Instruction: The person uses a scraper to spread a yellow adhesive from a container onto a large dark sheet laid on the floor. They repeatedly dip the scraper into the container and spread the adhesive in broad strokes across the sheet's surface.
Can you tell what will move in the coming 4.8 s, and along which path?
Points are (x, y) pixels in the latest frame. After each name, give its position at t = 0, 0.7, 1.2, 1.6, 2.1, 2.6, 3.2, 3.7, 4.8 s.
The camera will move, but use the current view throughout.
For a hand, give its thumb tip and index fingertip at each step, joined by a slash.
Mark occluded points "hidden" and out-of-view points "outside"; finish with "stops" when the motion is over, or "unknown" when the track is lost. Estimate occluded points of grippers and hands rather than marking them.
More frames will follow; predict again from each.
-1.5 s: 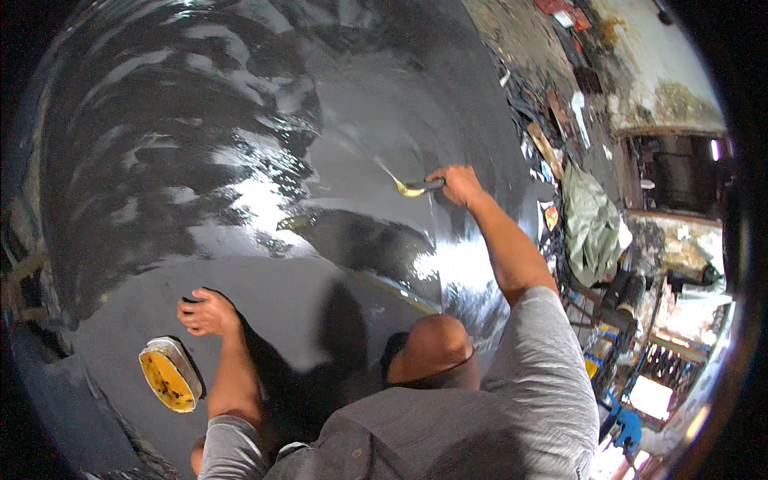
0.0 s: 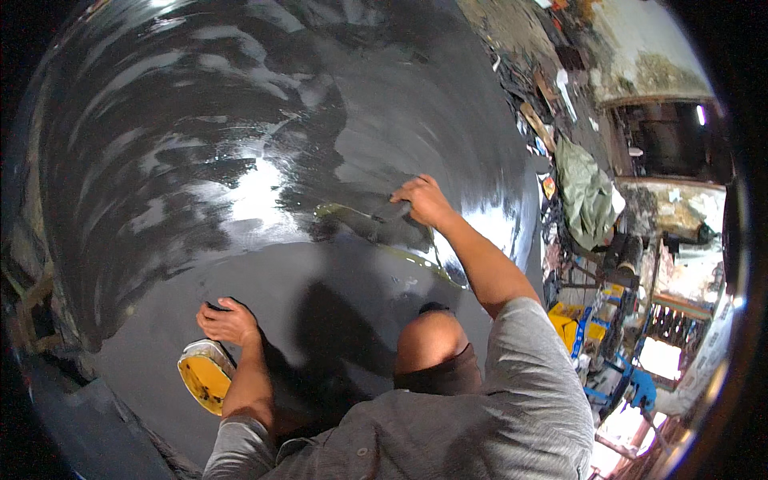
black-handled scraper: (389, 211) (433, 258) (472, 315) (475, 313) (438, 270) (307, 220) (321, 250) (137, 299) (112, 334)
white tub of yellow adhesive: (205, 377) (205, 377) (215, 375) (208, 374) (224, 378) (320, 399) stops
left hand: (219, 300)/(203, 305) (199, 289)/(182, 295) (202, 369)/(193, 378) (207, 385)/(208, 377) (233, 399)/(209, 384) (259, 413)/(241, 400) (215, 422)/(193, 420) (226, 422)/(203, 419) (225, 421)/(206, 416)
right hand: (410, 206)/(396, 198) (446, 250)/(431, 245) (487, 319)/(482, 310) (488, 318)/(487, 306) (442, 269)/(447, 269) (306, 209)/(311, 203) (324, 237)/(336, 229) (132, 297)/(136, 285) (114, 336)/(110, 328)

